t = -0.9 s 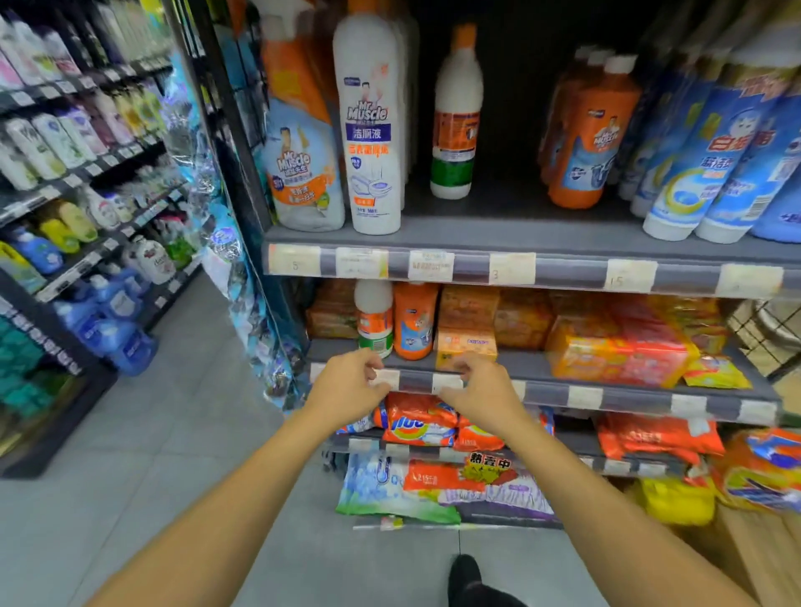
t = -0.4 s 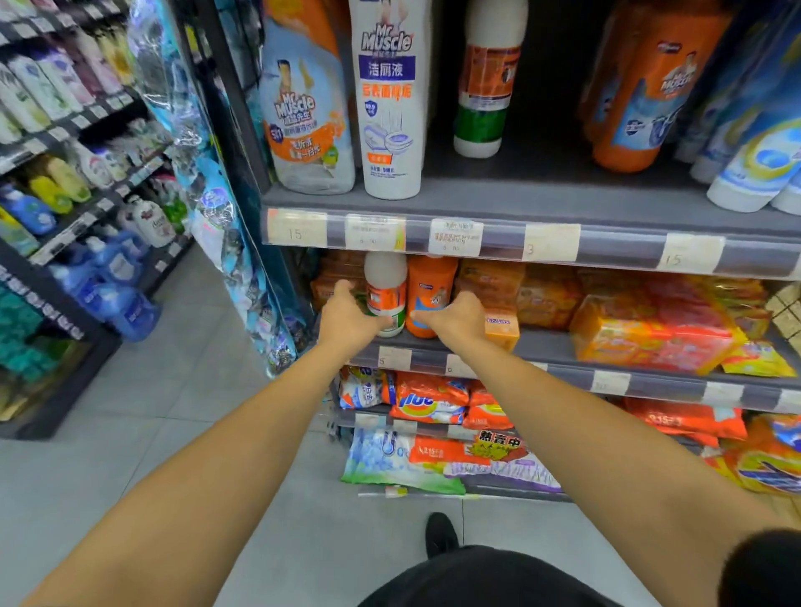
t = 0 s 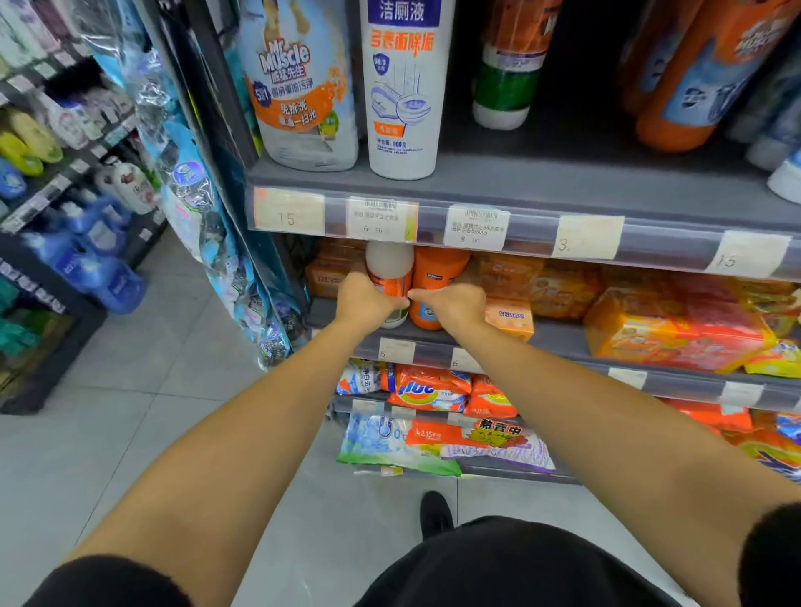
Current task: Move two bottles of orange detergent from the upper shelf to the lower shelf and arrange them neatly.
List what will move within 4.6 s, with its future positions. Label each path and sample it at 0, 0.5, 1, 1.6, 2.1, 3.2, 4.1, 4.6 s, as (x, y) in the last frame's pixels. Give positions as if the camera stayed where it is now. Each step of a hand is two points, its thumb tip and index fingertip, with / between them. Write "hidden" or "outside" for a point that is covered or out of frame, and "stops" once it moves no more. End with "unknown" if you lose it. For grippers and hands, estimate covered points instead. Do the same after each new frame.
white bottle with orange cap and orange-green label: (390, 280) (381, 285) (388, 375) (547, 319) (649, 94) (612, 18) (549, 21) (536, 26)
orange Mr Muscle bottle with white cap: (434, 280) (430, 283) (461, 391) (710, 379) outside (759, 71) stops
left hand: (409, 303)/(387, 299) (406, 297)/(382, 291) (415, 403)/(392, 370) (575, 370)/(534, 315) (680, 157)/(601, 115) (637, 76)/(569, 49) (572, 81)/(507, 45) (538, 156)/(501, 111)
right hand: (406, 284)/(432, 296) (403, 281)/(431, 282) (428, 392)/(458, 368) (645, 361)/(696, 337) outside (700, 162)/(785, 121) (671, 238)/(682, 213) (677, 161)/(738, 137)

